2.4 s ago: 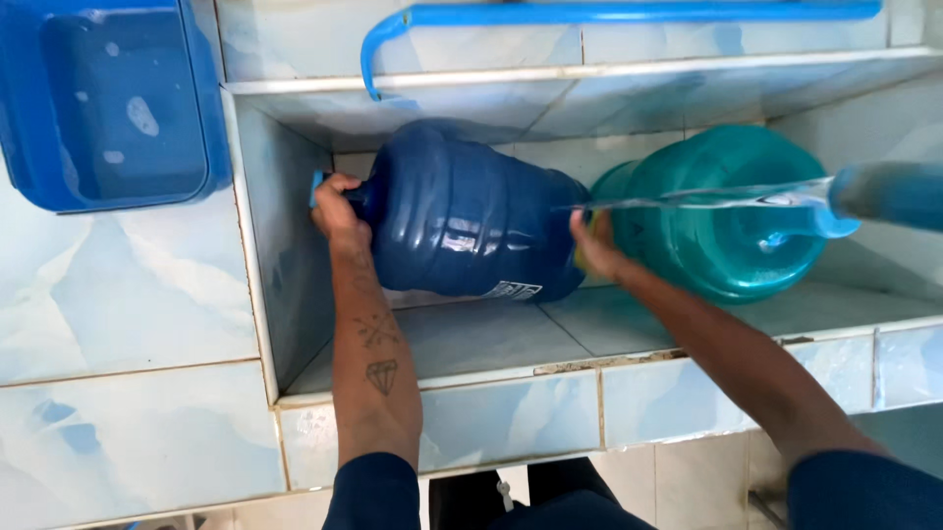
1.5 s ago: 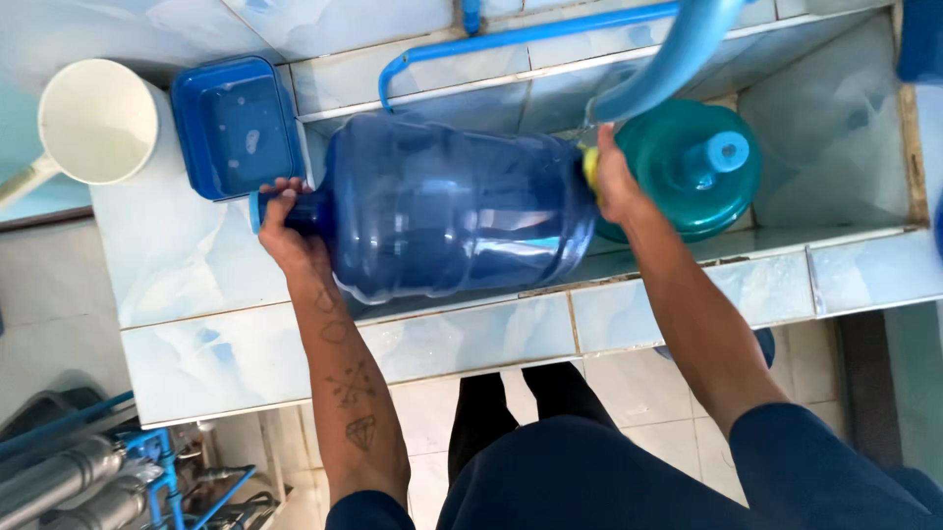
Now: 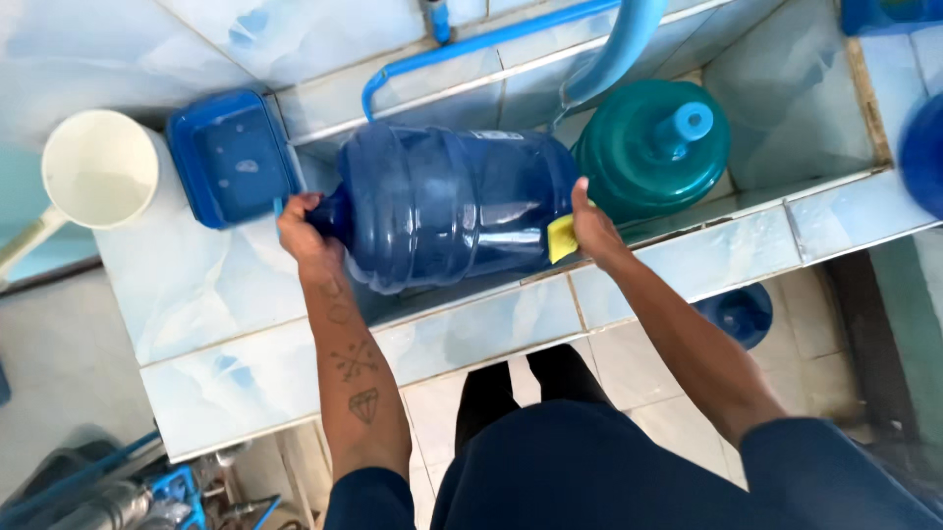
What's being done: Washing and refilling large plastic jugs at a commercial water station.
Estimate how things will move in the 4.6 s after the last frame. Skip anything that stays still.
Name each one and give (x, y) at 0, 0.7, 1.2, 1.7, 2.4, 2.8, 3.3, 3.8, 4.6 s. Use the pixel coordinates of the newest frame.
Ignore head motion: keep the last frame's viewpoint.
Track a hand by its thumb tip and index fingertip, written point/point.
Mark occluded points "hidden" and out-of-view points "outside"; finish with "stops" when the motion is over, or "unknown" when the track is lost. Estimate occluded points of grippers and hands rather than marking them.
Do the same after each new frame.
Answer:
dark blue water jug: (449, 206) (434, 212) (421, 223) (448, 216) stops
teal green water jug: (651, 150) (651, 150) (651, 150) (651, 150) (632, 138) (628, 136) (628, 144) (641, 133) (640, 130)
yellow and green sponge: (561, 237) (556, 192) (551, 156) (724, 93) (677, 104) (664, 89) (661, 98) (677, 91) (675, 165)
light blue jug cap: (693, 121) (693, 121) (693, 121) (683, 119) (671, 117) (660, 118) (661, 127) (670, 113) (673, 106)
left hand: (308, 193)/(303, 194) (386, 191)/(361, 185) (402, 196)/(389, 197) (538, 199)/(495, 189) (666, 129)/(645, 109) (661, 127)/(639, 108) (663, 125)/(645, 109) (661, 124)/(645, 113) (660, 134)/(655, 98)
right hand: (578, 167)/(572, 213) (537, 116)/(543, 97) (545, 66)/(540, 79) (741, 65)/(697, 67) (664, 141)/(681, 108) (648, 131)/(667, 97) (661, 123)/(670, 92) (679, 112)/(674, 90) (667, 179)/(677, 142)

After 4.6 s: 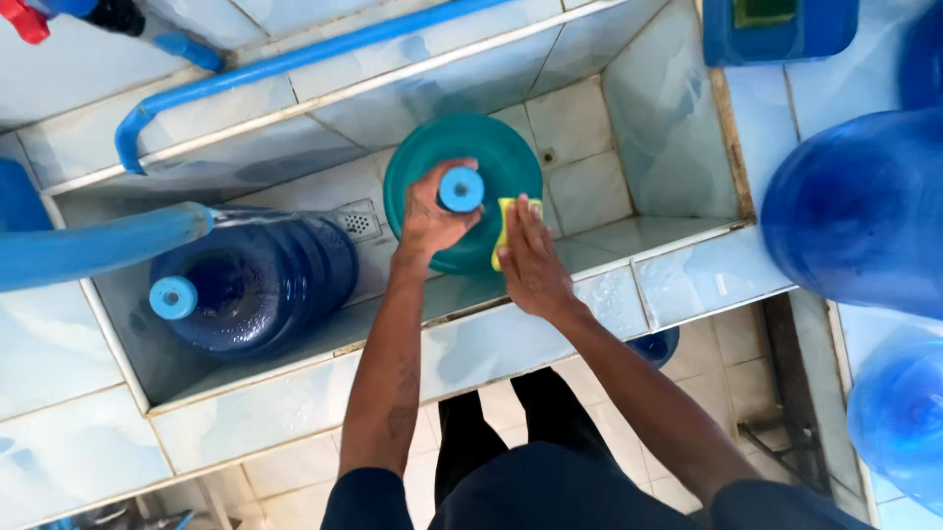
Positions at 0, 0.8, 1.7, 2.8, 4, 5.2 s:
teal green water jug: (461, 191) (452, 182) (439, 185) (429, 190) (418, 172) (432, 199)
yellow and green sponge: (510, 228) (511, 194) (494, 197) (477, 170) (447, 100) (427, 217)
light blue jug cap: (460, 188) (453, 182) (441, 185) (429, 193) (422, 170) (330, 197)
left hand: (483, 198)/(468, 159) (478, 170)/(458, 158) (468, 178)/(444, 160) (453, 179)/(430, 170) (449, 167)/(417, 157) (363, 178)/(347, 181)
right hand: (501, 244)/(512, 201) (491, 215)/(490, 176) (483, 211)/(492, 169) (466, 203)/(465, 164) (457, 160)/(451, 117) (423, 245)/(422, 197)

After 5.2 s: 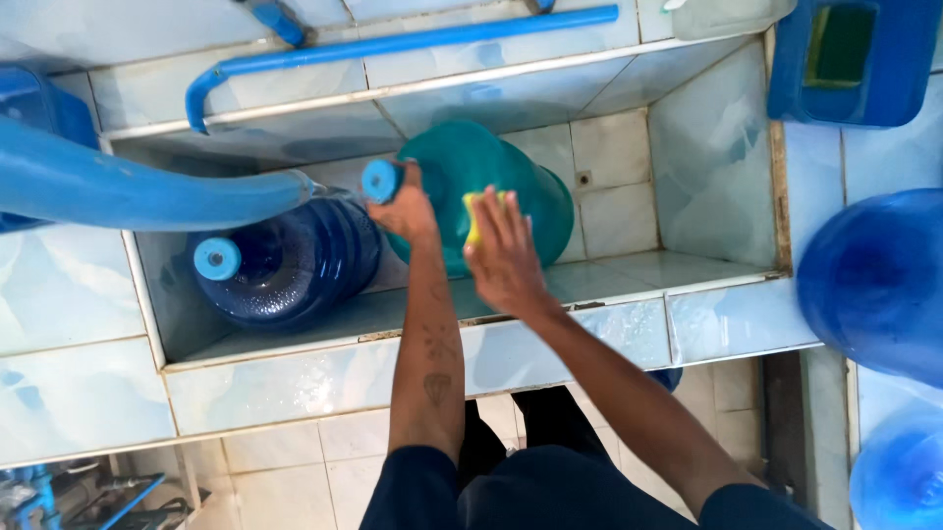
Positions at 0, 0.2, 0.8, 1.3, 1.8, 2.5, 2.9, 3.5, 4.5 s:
teal green water jug: (479, 199) (478, 196) (487, 201) (496, 206) (485, 197) (500, 199) (501, 201) (500, 200) (508, 196)
yellow and green sponge: (477, 215) (474, 173) (489, 137) (492, 173) (483, 223) (504, 140) (505, 149) (511, 194) (517, 182)
light blue jug cap: (380, 181) (378, 172) (393, 186) (377, 201) (362, 190) (390, 197) (388, 197) (370, 193) (373, 185)
left hand: (414, 167)/(398, 168) (411, 159)/(395, 157) (433, 172)/(408, 163) (414, 182)/(396, 180) (411, 173)/(389, 170) (429, 190)/(406, 180) (435, 185)/(411, 175) (412, 160)/(381, 170) (410, 182)/(391, 175)
right hand: (468, 241)/(476, 194) (457, 184)/(469, 147) (481, 156)/(485, 130) (486, 193)/(489, 158) (481, 220)/(488, 180) (484, 158)/(501, 130) (481, 172)/(502, 130) (493, 202)/(511, 163) (493, 184)/(509, 144)

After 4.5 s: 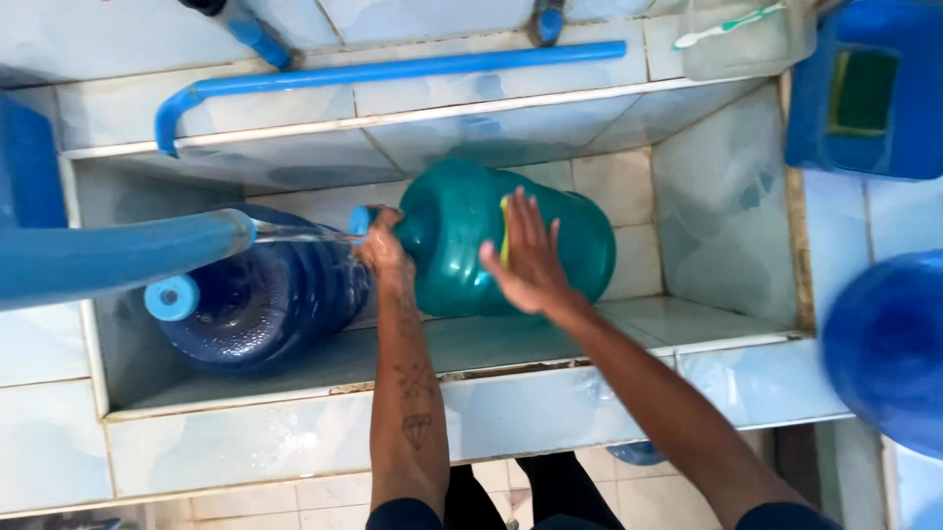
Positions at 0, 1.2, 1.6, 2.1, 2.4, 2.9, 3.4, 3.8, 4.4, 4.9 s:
teal green water jug: (501, 240) (504, 250) (497, 252) (511, 250) (504, 254) (499, 246) (496, 244) (500, 248) (529, 238) (536, 247)
yellow and green sponge: (508, 228) (540, 247) (549, 250) (558, 237) (564, 238) (586, 252) (595, 251) (632, 257) (690, 204) (702, 191)
light blue jug cap: (359, 224) (358, 253) (344, 254) (362, 243) (352, 255) (350, 246) (349, 240) (323, 243) (325, 236) (334, 251)
left hand: (398, 222)/(379, 214) (389, 232)/(376, 228) (385, 230)/(375, 232) (388, 224)/(380, 228) (383, 229)/(373, 234) (385, 225)/(379, 230) (381, 225)/(374, 230) (352, 235)/(348, 221) (358, 240)/(355, 230) (361, 235)/(356, 227)
right hand: (481, 230)/(501, 188) (518, 244)/(547, 210) (524, 249)/(557, 212) (529, 231)/(558, 202) (539, 236)/(566, 207) (563, 253)/(593, 219) (572, 243)/(603, 215) (651, 203)/(635, 228) (724, 156)/(681, 212) (748, 149)/(700, 209)

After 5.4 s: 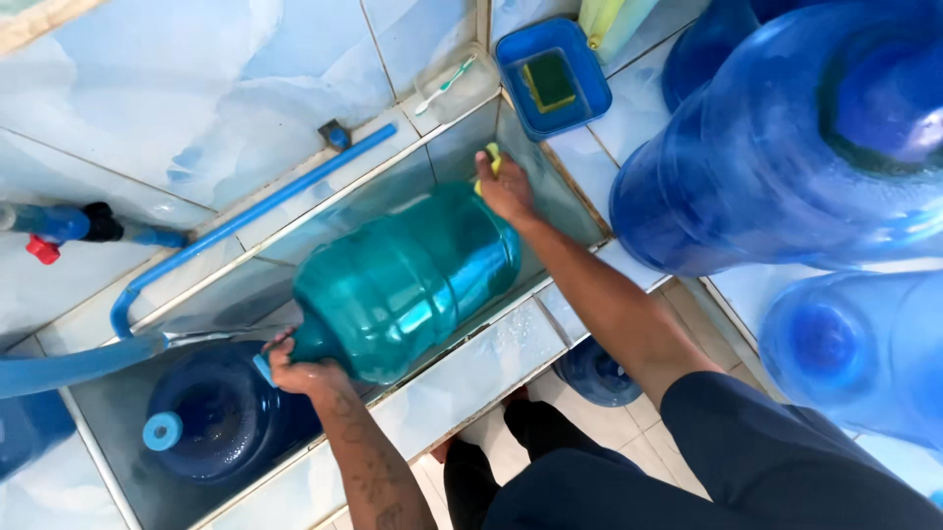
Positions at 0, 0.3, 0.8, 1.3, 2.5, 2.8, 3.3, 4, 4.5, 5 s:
teal green water jug: (405, 283) (384, 299) (372, 304) stops
yellow and green sponge: (488, 166) (401, 231) (234, 306) (287, 303) (4, 430) (1, 416) stops
light blue jug cap: (265, 368) (334, 305) stops
thin metal prying tool: hidden hidden hidden hidden hidden hidden (551, 319) (502, 299) (341, 291) (356, 290)
left hand: (288, 334)/(281, 335) (365, 288)/(331, 288) (338, 360)/(318, 345) (215, 524)/(200, 514) outside outside/(197, 524) (251, 478)/(229, 468) (338, 393)/(320, 386) (321, 287)/(334, 281) (315, 298)/(343, 280)
right hand: (472, 159)/(488, 175) (368, 229)/(393, 228) (167, 327)/(220, 315) (253, 289)/(258, 314) outside (252, 420)/(244, 412) (556, 335)/(578, 329) (505, 321)/(502, 312) (326, 307)/(357, 300) (338, 310)/(366, 298)

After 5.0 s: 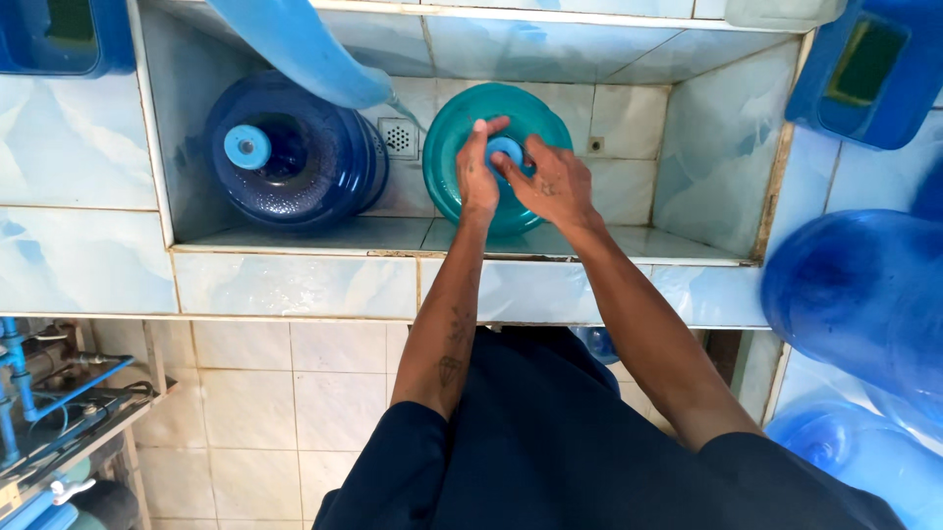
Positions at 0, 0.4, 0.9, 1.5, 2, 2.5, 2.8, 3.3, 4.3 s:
light blue jug cap: (504, 155) (513, 153) (520, 143) (404, 116) (402, 109) (405, 104) (411, 90) (399, 80) (411, 91)
thin metal prying tool: (519, 146) (526, 152) (489, 130) (435, 98) (412, 112) (430, 92) (437, 94) (428, 96) hidden
left hand: (480, 126)/(512, 124) (507, 126)/(517, 140) (495, 125)/(520, 135) (391, 98)/(399, 87) (405, 81)/(420, 70) (408, 98)/(406, 62) (405, 87)/(405, 59) (389, 86)/(397, 61) (399, 96)/(401, 59)
right hand: (499, 159)/(528, 164) (506, 164)/(537, 175) (509, 162)/(547, 169) (414, 105)/(431, 116) (408, 120)/(415, 119) (420, 106)/(427, 98) (418, 111)/(431, 90) (412, 107)/(417, 105) (421, 98)/(428, 81)

